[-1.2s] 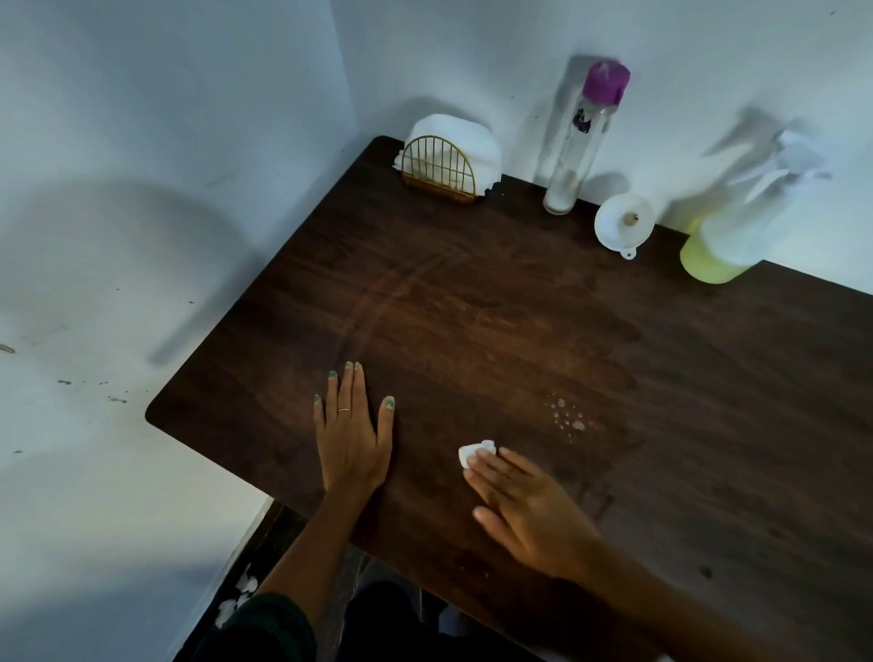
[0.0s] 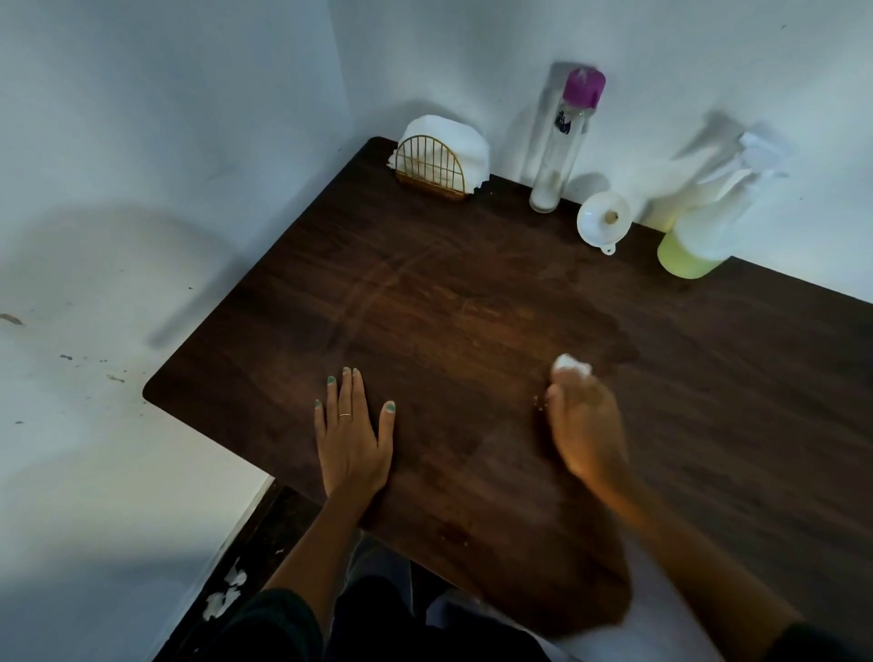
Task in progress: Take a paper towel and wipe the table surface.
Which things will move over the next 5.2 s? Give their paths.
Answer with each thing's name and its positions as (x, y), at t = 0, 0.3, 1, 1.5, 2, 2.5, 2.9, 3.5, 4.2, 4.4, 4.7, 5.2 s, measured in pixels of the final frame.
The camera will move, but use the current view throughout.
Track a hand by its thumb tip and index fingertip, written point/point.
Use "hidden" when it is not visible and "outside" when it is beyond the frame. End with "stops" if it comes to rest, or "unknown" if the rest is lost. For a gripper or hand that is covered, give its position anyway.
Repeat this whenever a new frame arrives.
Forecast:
crumpled white paper towel: (572, 367) (472, 462) (487, 463) (460, 491) (591, 459) (635, 429) (379, 442) (591, 465) (632, 486) (606, 503) (694, 526) outside
left hand: (387, 401)/(352, 371) (388, 402)/(352, 372) (391, 411)/(355, 380) (393, 436)/(359, 398) (389, 431)/(359, 400) (344, 438)/(337, 410) (312, 446)/(307, 422) (307, 453)/(297, 427) (390, 455)/(365, 430) (498, 478)/(503, 456) (684, 514)/(706, 507) outside
right hand: (563, 384)/(563, 383) (485, 495)/(471, 472) (498, 496)/(482, 469) (456, 536)/(458, 520) (579, 483)/(579, 469) (619, 454)/(622, 439) (358, 496)/(372, 455) (550, 477)/(575, 472) (622, 513)/(619, 521) (597, 531)/(582, 527) (701, 518)/(714, 505) outside

